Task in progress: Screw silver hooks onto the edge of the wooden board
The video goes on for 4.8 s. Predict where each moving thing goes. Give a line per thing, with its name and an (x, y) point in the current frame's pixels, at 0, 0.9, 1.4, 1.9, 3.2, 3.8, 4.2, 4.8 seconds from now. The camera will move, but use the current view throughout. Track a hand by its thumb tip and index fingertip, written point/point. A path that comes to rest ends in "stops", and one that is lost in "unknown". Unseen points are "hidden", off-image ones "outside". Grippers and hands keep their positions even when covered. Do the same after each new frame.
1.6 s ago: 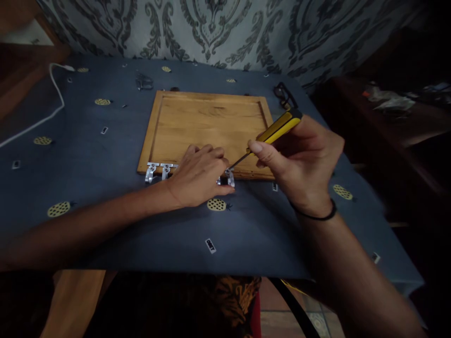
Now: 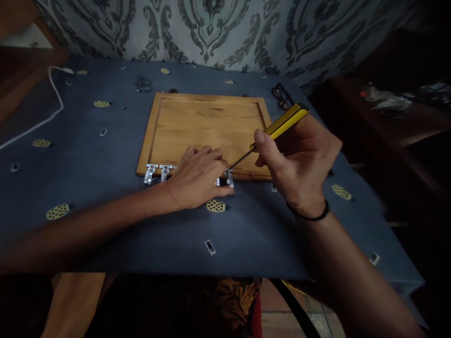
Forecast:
yellow and black screwdriver: (269, 136) (266, 146) (280, 136) (269, 140) (273, 137) (267, 141) (264, 149) (268, 142)
right hand: (244, 136)/(260, 141) (242, 143)/(250, 150) (270, 121)/(269, 146) (252, 134)/(256, 146) (263, 126)/(267, 146) (245, 140)/(261, 149) (244, 145)/(258, 158) (243, 142)/(261, 149)

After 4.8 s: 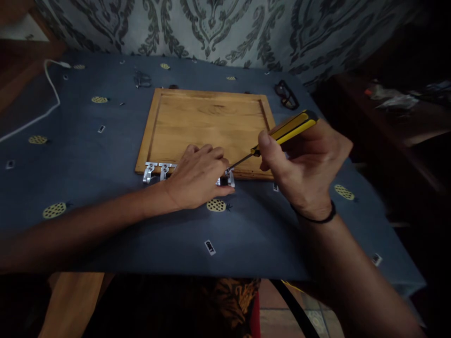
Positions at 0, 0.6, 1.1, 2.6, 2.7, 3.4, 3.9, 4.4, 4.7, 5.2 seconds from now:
yellow and black screwdriver: (272, 140) (270, 142) (290, 133) (268, 138) (287, 129) (271, 138) (271, 140) (271, 142) (302, 134) (278, 140)
right hand: (246, 139)/(264, 148) (242, 140)/(258, 143) (279, 119)/(280, 132) (246, 135)/(263, 152) (272, 123)/(273, 144) (256, 130)/(263, 149) (257, 135)/(254, 125) (255, 130)/(258, 141) (314, 110)/(283, 128) (283, 119)/(267, 136)

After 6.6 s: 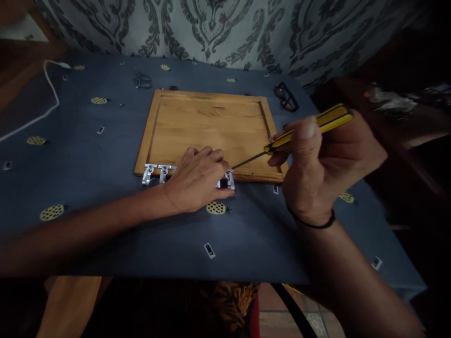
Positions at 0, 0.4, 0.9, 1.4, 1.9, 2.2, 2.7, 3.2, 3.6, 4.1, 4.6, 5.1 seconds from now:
yellow and black screwdriver: (289, 140) (278, 144) (272, 143) (271, 146) (272, 144) (289, 141) (275, 144) (274, 144) (274, 143) (273, 143) (274, 144) (279, 143)
right hand: (300, 117)/(284, 139) (280, 124)/(276, 145) (267, 128)/(269, 149) (258, 136)/(258, 147) (263, 127)/(262, 147) (289, 120)/(276, 139) (272, 126)/(264, 143) (266, 131)/(265, 147) (264, 131)/(263, 144) (260, 134)/(263, 144) (268, 130)/(262, 143) (274, 127)/(268, 144)

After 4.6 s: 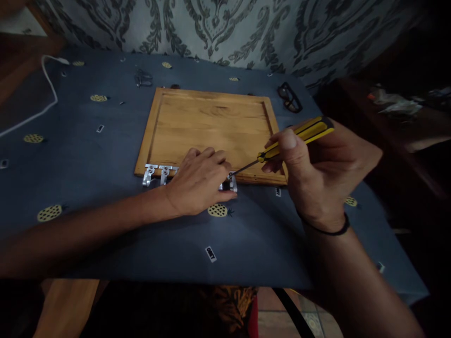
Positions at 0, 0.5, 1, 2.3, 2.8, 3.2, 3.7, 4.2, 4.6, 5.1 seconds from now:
yellow and black screwdriver: (280, 147) (285, 146) (279, 148) (270, 140) (273, 148) (262, 145) (312, 139) (279, 143) (274, 145) (275, 143)
right hand: (274, 133)/(268, 146) (281, 130)/(274, 146) (266, 137)/(269, 146) (314, 51)/(288, 137) (388, 28)/(291, 140) (254, 132)/(245, 139) (309, 119)/(278, 144) (283, 122)/(268, 150) (269, 130)/(259, 148) (266, 128)/(259, 148)

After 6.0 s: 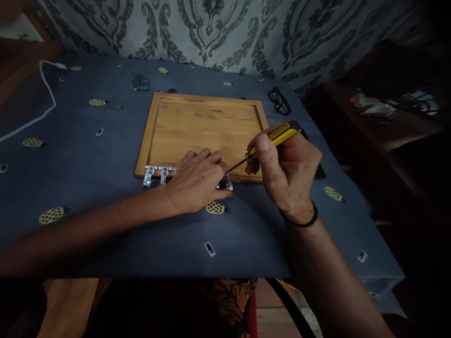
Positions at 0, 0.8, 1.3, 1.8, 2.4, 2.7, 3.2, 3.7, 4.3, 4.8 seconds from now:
yellow and black screwdriver: (261, 147) (262, 148) (264, 150) (268, 146) (268, 146) (304, 143) (282, 151) (281, 152) (281, 153) (276, 154)
right hand: (253, 138)/(250, 153) (257, 138)/(249, 154) (255, 147)/(248, 157) (300, 91)/(270, 124) unknown

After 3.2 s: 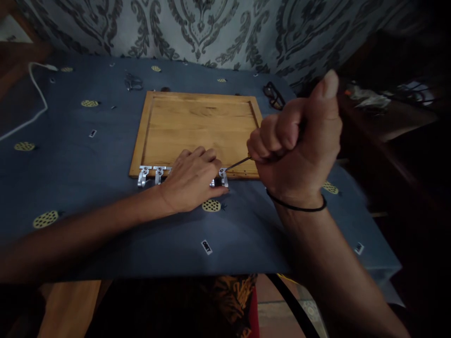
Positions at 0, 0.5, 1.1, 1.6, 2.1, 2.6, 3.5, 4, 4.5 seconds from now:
yellow and black screwdriver: (271, 146) (269, 146) (269, 148) (264, 148) (265, 152) (257, 151) (266, 142) (271, 140) (271, 144)
left hand: (223, 189)/(214, 174) (223, 188)/(214, 174) (224, 189)/(214, 174) (224, 189)/(214, 174) (206, 157)/(199, 146) (134, 113)/(142, 111) (97, 110)/(92, 104) (121, 116)/(117, 107) (115, 112)/(122, 112)

